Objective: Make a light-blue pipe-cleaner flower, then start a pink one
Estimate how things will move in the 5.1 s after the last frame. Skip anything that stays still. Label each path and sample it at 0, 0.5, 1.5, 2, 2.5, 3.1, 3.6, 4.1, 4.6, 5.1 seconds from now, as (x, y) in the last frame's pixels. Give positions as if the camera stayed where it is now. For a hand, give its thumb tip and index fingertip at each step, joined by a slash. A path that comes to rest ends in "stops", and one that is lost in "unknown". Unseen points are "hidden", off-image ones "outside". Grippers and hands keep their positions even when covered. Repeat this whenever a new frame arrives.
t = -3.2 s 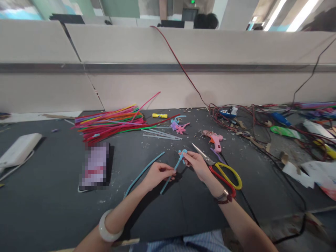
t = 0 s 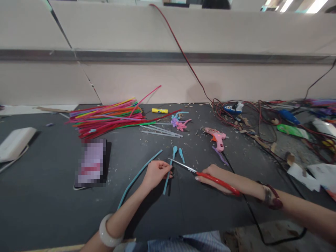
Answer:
scissors with red and yellow handles: (201, 174) (219, 167) stops
short light-blue pipe cleaner: (169, 175) (169, 177) (171, 164) (171, 161) (173, 160) (171, 164) (172, 165) stops
left hand: (173, 166)/(171, 170) (175, 169)/(174, 170) (171, 164)/(173, 164) (169, 161)/(171, 161) (172, 162)/(177, 163) (172, 164)/(176, 167) (174, 165)/(173, 171) (175, 165)/(176, 171) stops
right hand: (198, 179)/(209, 186) (218, 176)/(224, 175) (178, 163)/(178, 166) (174, 163)/(174, 165) (176, 162)/(177, 162) (176, 163)/(178, 162) (175, 162)/(173, 162) (175, 160)/(173, 159) (175, 160)/(172, 162) (175, 159)/(173, 163)

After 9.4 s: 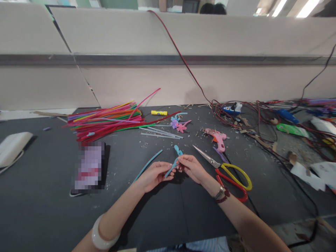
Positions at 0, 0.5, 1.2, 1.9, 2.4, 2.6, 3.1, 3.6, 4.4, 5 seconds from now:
left hand: (172, 167)/(176, 168) (174, 168)/(177, 169) (171, 166)/(175, 166) (170, 163)/(172, 158) (174, 168)/(176, 162) (174, 169)/(177, 164) (174, 169)/(176, 164) (174, 169)/(176, 167) (172, 164)/(174, 162) (173, 165)/(176, 164)
right hand: (179, 159)/(176, 165) (179, 157)/(176, 162) (175, 171)/(169, 171) (174, 177)/(166, 174) (176, 163)/(175, 161) (176, 163)/(176, 162) (179, 160)/(174, 157) (179, 165)/(173, 162) stops

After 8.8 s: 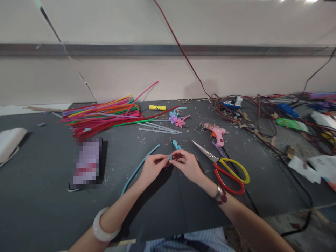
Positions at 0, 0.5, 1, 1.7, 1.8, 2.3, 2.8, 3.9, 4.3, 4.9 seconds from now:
short light-blue pipe cleaner: (170, 158) (171, 158) (126, 151) (28, 136) stops
long light-blue pipe cleaner: (134, 173) (134, 173) (134, 173) (138, 197) (142, 198) (156, 192) (165, 189) (163, 190) (155, 191) (150, 187)
right hand: (172, 162)/(171, 157) (172, 161)/(169, 157) (177, 152)/(174, 153) (176, 159)/(170, 159) (176, 158)/(172, 160) (175, 157)/(176, 157) (175, 157)/(177, 158) (177, 153)/(175, 155) (175, 154)/(175, 157) (178, 152)/(176, 155)

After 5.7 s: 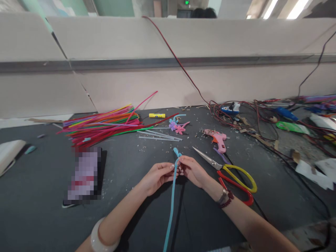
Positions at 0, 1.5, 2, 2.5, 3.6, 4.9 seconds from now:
long light-blue pipe cleaner: (172, 206) (147, 204) (151, 210) (146, 204) (140, 219) (141, 213)
right hand: (180, 160)/(178, 165) (181, 159)/(179, 164) (180, 159)/(178, 166) (181, 159)/(180, 165) (174, 168)/(171, 163) (178, 164)/(174, 160)

